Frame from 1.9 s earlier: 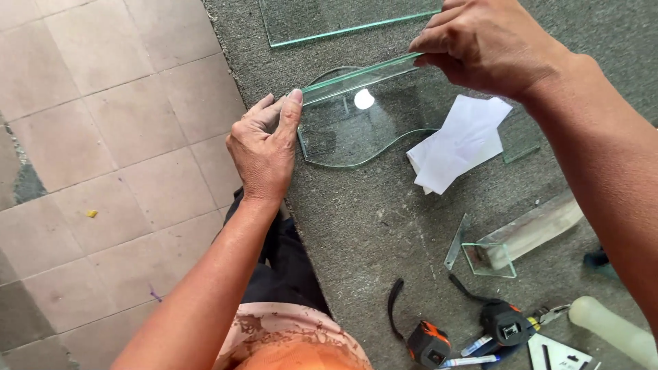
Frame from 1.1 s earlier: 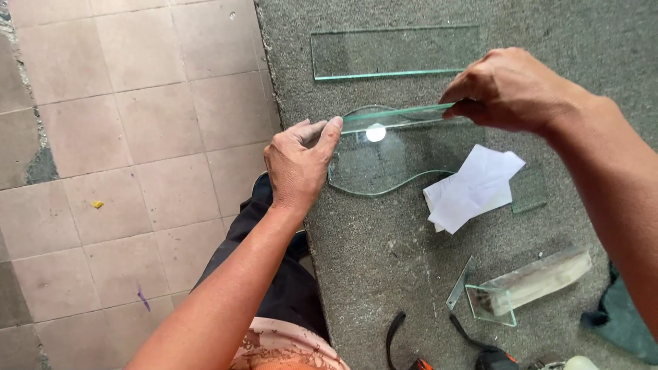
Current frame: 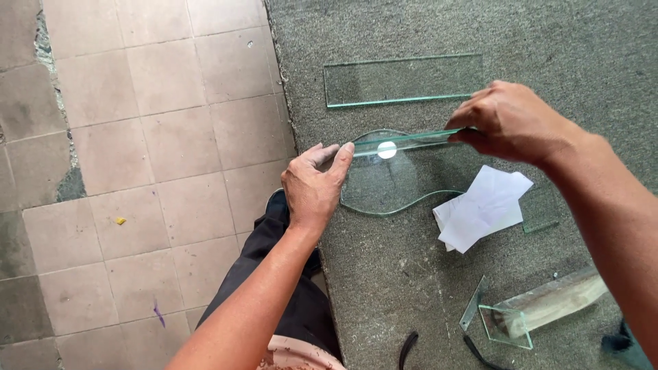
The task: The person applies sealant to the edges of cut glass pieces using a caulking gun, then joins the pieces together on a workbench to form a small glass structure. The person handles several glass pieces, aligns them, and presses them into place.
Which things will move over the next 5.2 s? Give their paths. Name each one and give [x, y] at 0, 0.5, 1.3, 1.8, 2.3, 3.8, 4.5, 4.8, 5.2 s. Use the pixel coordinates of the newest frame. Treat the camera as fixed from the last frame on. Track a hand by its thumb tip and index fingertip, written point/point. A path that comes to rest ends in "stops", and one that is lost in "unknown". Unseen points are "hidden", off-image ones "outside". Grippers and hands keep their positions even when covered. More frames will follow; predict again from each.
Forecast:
long clear glass strip: [405, 142] [422, 146] [417, 161] [415, 162] [418, 159] [424, 146] [444, 144] [445, 146] [437, 148]
white paper sheets: [483, 208] [483, 208] [483, 208] [483, 208] [483, 208] [483, 208] [464, 214] [525, 226] [582, 219]
left hand: [350, 147]/[338, 146] [351, 151]/[337, 149] [346, 177]/[334, 157] [346, 173]/[334, 156] [347, 169]/[333, 155] [349, 159]/[341, 151] [348, 161]/[339, 152] [347, 155]/[336, 150] [334, 151]/[332, 146]
right hand: [452, 134]/[455, 142] [494, 148]/[500, 111] [505, 146]/[498, 130] [507, 149]/[496, 134] [504, 149]/[496, 131] [499, 144]/[498, 130] [482, 188]/[515, 182] [585, 224]/[608, 219] [613, 353]/[628, 352]

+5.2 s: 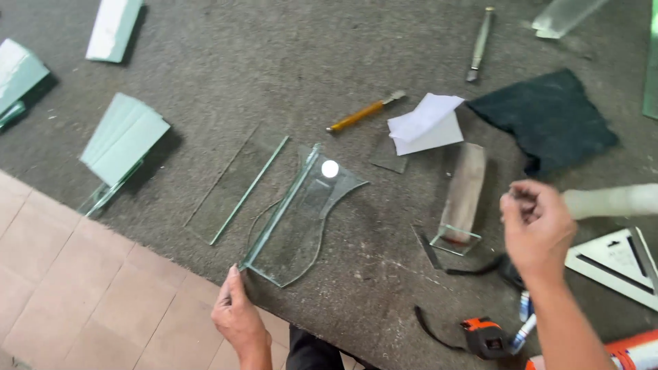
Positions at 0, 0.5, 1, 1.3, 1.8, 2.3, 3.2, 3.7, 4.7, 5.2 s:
small square glass piece: [454, 241] [454, 241] [463, 248] [366, 291] [253, 295] [250, 286] [248, 284] [244, 285] [261, 279] [259, 279]
left hand: [232, 274]/[234, 267] [226, 274]/[234, 269] [235, 291]/[230, 268] [237, 300]/[232, 271] [235, 284]/[232, 258] [239, 293]/[232, 256] [240, 296]/[237, 265] stops
right hand: [509, 197]/[515, 186] [457, 258]/[474, 249] [474, 253]/[480, 255] [382, 301]/[385, 287] [269, 300]/[270, 299] [264, 290]/[266, 289] [258, 286]/[260, 285] [254, 288]/[254, 286] [274, 289]/[274, 281] [270, 289]/[271, 285]

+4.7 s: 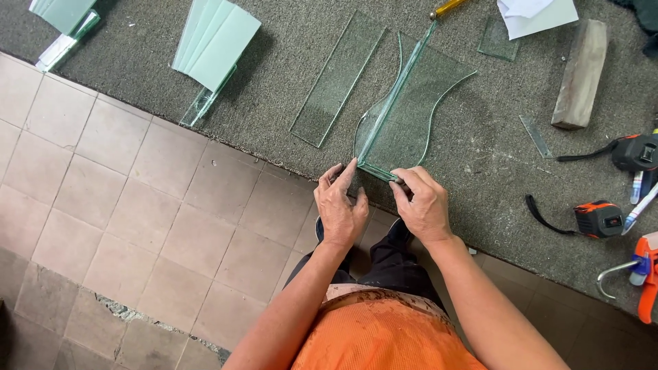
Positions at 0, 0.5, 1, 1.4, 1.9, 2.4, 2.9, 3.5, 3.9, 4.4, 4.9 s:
right hand: [392, 181]/[392, 173] [390, 181]/[390, 177] [389, 182]/[391, 175] [408, 188]/[411, 178] [396, 190]/[397, 180] [392, 181]/[392, 178] [392, 181]/[391, 179] [392, 181]/[391, 178] [391, 182]/[391, 175] [397, 185]/[399, 176] [415, 186]/[421, 171]

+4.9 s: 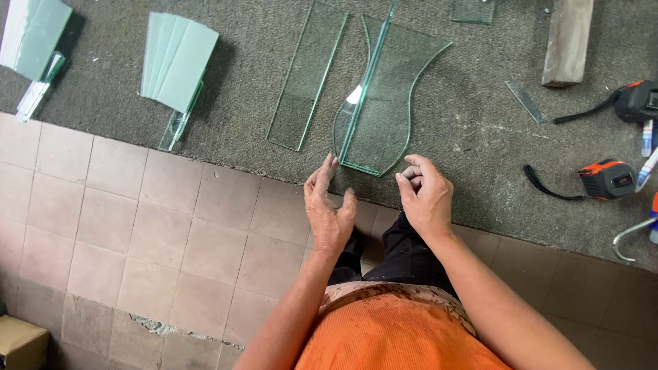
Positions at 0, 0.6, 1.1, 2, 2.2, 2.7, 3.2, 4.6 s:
left hand: [350, 194]/[329, 154] [350, 194]/[330, 158] [314, 180]/[307, 152] [309, 107]/[310, 68] [307, 92]/[305, 63] [349, 24]/outside [359, 22]/outside [338, 18]/outside
right hand: [402, 175]/[405, 158] [397, 175]/[411, 148] [427, 150]/[439, 131] [434, 141]/[442, 119] [436, 134]/[444, 113] [430, 193]/[451, 181] [332, 206]/[347, 199] [342, 174]/[357, 178]

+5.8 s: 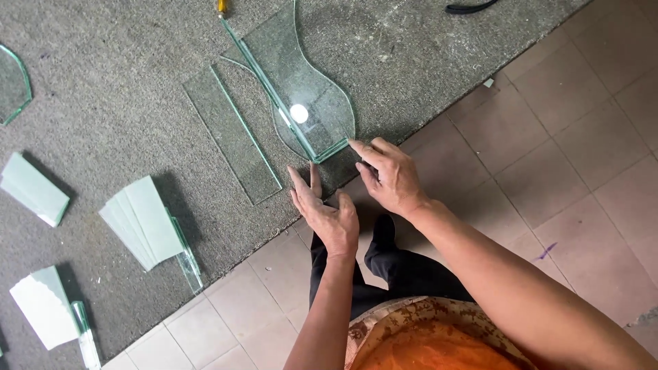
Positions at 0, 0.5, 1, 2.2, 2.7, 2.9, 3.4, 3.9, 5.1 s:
left hand: [342, 195]/[288, 168] [321, 181]/[296, 162] [321, 165]/[308, 162] [342, 196]/[300, 169] [350, 194]/[302, 166] [350, 194]/[302, 167] [351, 195]/[300, 165] [361, 195]/[300, 167] [259, 230]/[270, 241]
right hand: [358, 164]/[347, 143] [363, 153]/[359, 135] [353, 145]/[352, 134] [363, 152]/[353, 138] [356, 153]/[350, 143] [356, 154]/[350, 143] [356, 155]/[349, 143] [352, 160]/[349, 140] [452, 177]/[456, 156]

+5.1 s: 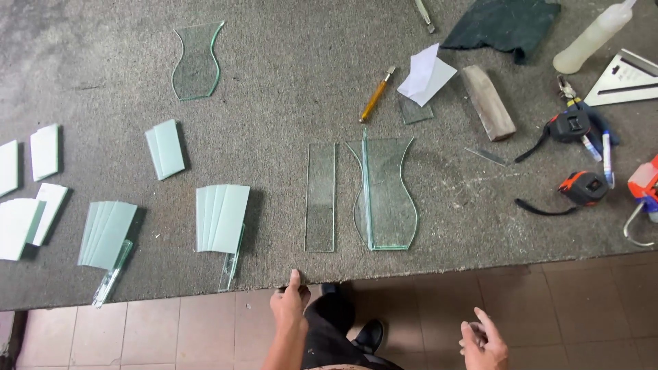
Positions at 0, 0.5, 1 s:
left hand: [294, 271]/[295, 285] [311, 250]/[305, 251] [328, 203]/[302, 201]
right hand: [467, 323]/[477, 307] [481, 279]/[491, 280] [512, 284]/[524, 274]

